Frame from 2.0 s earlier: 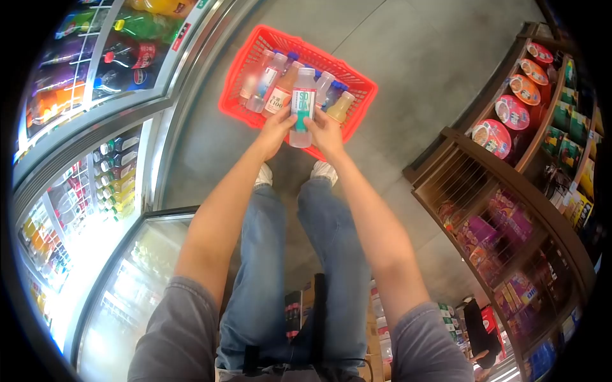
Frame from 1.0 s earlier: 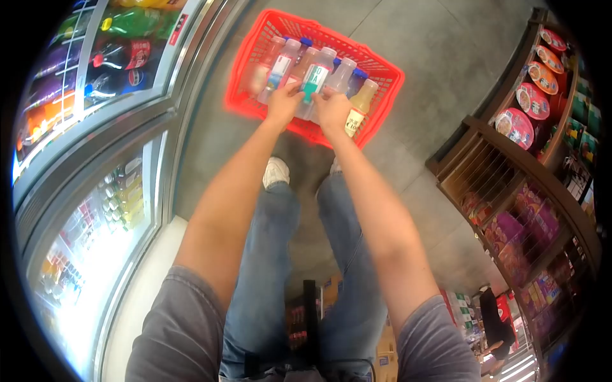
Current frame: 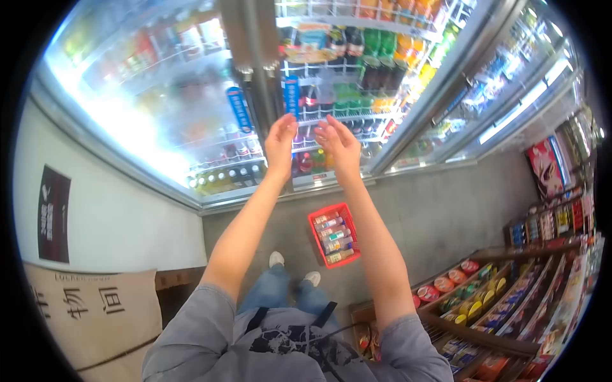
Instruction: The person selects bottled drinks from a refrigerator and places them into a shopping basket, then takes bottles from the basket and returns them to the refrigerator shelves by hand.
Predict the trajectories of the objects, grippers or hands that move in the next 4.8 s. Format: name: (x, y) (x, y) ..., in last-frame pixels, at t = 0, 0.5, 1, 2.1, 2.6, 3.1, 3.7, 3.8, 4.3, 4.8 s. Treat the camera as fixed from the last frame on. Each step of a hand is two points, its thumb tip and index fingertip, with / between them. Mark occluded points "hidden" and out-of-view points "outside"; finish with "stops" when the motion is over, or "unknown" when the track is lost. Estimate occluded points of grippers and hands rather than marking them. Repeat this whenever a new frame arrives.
fogged glass refrigerator door: (167, 105) (143, 109) (145, 114) (75, 233) stops
pale tea bottle with red and white label: hidden hidden hidden (186, 34) (186, 34) (186, 34) (186, 35) (183, 34) (166, 34) (169, 46)
left hand: (293, 124)/(290, 116) (249, 106)/(246, 96) (252, 94)/(252, 96) (202, 330)/(205, 326) (168, 97)/(173, 93) (176, 34)/(167, 31) (189, 36)/(176, 29) (187, 38)/(172, 29) (171, 40)/(156, 27) (153, 51)/(158, 37)
right hand: (330, 129)/(328, 119) (263, 91)/(265, 83) (277, 86)/(275, 79) (188, 71)/(183, 76) (187, 57)/(188, 56) (189, 39)/(196, 38) (192, 39)/(199, 32) (188, 41)/(196, 30) (168, 39)/(177, 22) (165, 58)/(180, 39)

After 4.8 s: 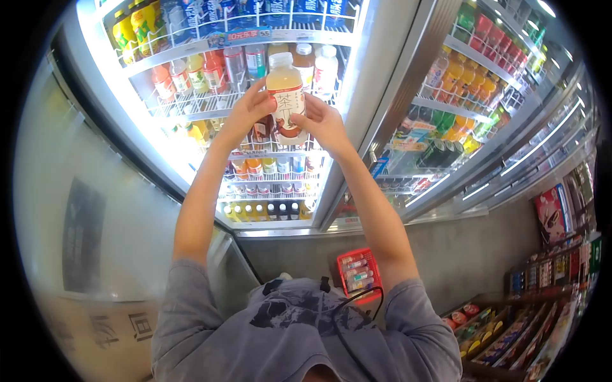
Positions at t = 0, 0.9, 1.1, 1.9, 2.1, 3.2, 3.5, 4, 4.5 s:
pale tea bottle with red and white label: (287, 99) (408, 194) (424, 237) (386, 280) (372, 281) (355, 260) stops
left hand: (275, 103)/(270, 81) (393, 210)/(395, 187) (411, 247)/(413, 228) (383, 283)/(382, 275) (369, 283)/(367, 278) (350, 260)/(350, 260) (354, 259)/(352, 257) (358, 260)/(355, 259) (398, 246)/(398, 244)
right hand: (291, 119)/(300, 95) (404, 216)/(414, 195) (421, 255)/(430, 239) (385, 286)/(387, 281) (372, 285)/(373, 282) (354, 263)/(355, 264) (354, 260)/(354, 262) (365, 266)/(364, 266) (406, 259)/(404, 254)

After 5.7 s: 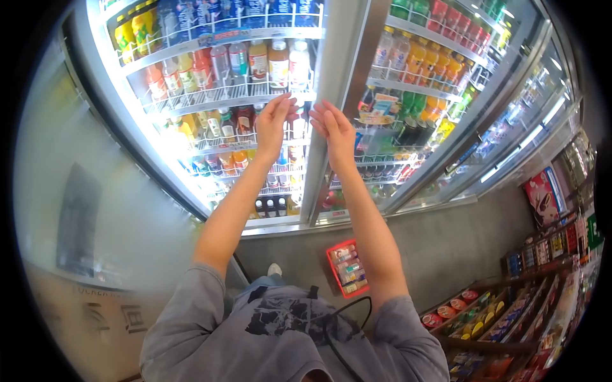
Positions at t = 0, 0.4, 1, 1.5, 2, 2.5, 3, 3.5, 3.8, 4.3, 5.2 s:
amber tea bottle with yellow and white label: (278, 65) (278, 65) (276, 62) (278, 64) (279, 63) (278, 78) (310, 107) (414, 187) (424, 213) (407, 244) (353, 267)
left hand: (285, 101)/(290, 95) (256, 82)/(256, 76) (278, 62)/(266, 49) (282, 67)/(273, 53) (281, 73)/(273, 50) (275, 86)/(270, 65) (305, 136)/(295, 99) (401, 208)/(405, 179) (413, 228)/(417, 206) (399, 252)/(402, 240) (348, 271)/(347, 265)
right hand: (328, 113)/(323, 103) (294, 79)/(294, 73) (293, 61)/(292, 61) (291, 65)/(291, 64) (280, 81)/(292, 64) (275, 95)/(285, 83) (312, 132)/(318, 108) (409, 211)/(418, 192) (419, 229)/(427, 216) (403, 254)/(408, 249) (351, 271)/(352, 271)

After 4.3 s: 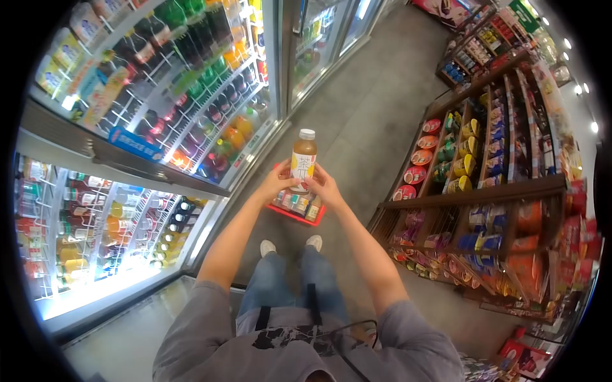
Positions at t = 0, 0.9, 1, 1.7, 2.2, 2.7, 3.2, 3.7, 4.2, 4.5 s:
amber tea bottle with yellow and white label: (303, 160) (292, 201) (290, 197) (287, 191) stops
left hand: (299, 180)/(295, 159) (290, 209)/(286, 202) (288, 204)/(285, 199) (285, 197)/(280, 194) (275, 185)/(274, 181) (202, 176)/(204, 160) (70, 232)/(72, 201) (50, 277)/(46, 254) (33, 245)/(31, 230) (26, 209)/(27, 196)
right hand: (307, 178)/(311, 162) (293, 207)/(296, 203) (291, 204)/(293, 200) (286, 198)/(288, 198) (290, 187)/(291, 183) (238, 154)/(239, 140) (100, 194)/(102, 160) (53, 245)/(50, 218) (31, 222)/(32, 199) (29, 189)/(34, 167)

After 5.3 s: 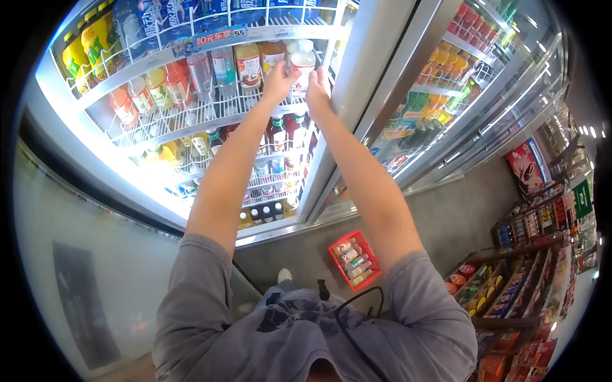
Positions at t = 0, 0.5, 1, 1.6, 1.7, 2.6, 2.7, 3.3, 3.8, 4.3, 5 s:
cloudy white drink bottle with red-trimmed label: (302, 69) (302, 66) (301, 68) (283, 102) (304, 111) (474, 242) (475, 251) (421, 257) (372, 258) (357, 263) (353, 263)
left hand: (300, 73)/(285, 63) (305, 73)/(293, 56) (305, 81)/(292, 58) (279, 118)/(271, 92) (297, 129)/(292, 97) (462, 252)/(461, 229) (465, 260)/(464, 240) (413, 266)/(412, 257) (367, 262)/(368, 259) (353, 266)/(351, 265) (349, 265)/(351, 260)
right hand: (311, 73)/(320, 67) (310, 74)/(317, 66) (307, 88)/(320, 69) (300, 135)/(308, 105) (317, 144)/(328, 110) (471, 257)/(473, 242) (470, 264)/(473, 252) (415, 268)/(416, 261) (370, 265)/(371, 262) (356, 266)/(355, 266) (358, 261)/(363, 260)

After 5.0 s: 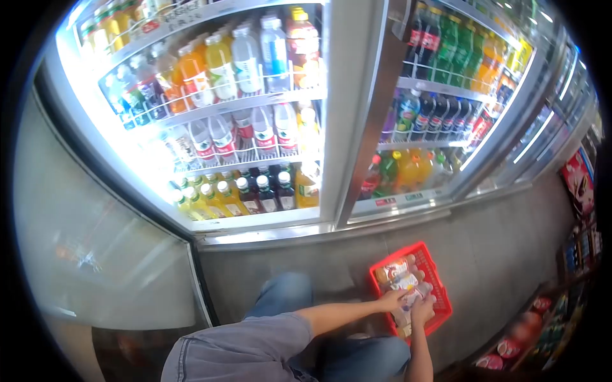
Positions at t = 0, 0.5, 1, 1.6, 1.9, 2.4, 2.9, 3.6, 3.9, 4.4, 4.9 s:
left hand: (406, 302)/(410, 292) (356, 169)/(363, 164) unknown
right hand: (422, 295)/(430, 293) (399, 184)/(392, 175) unknown

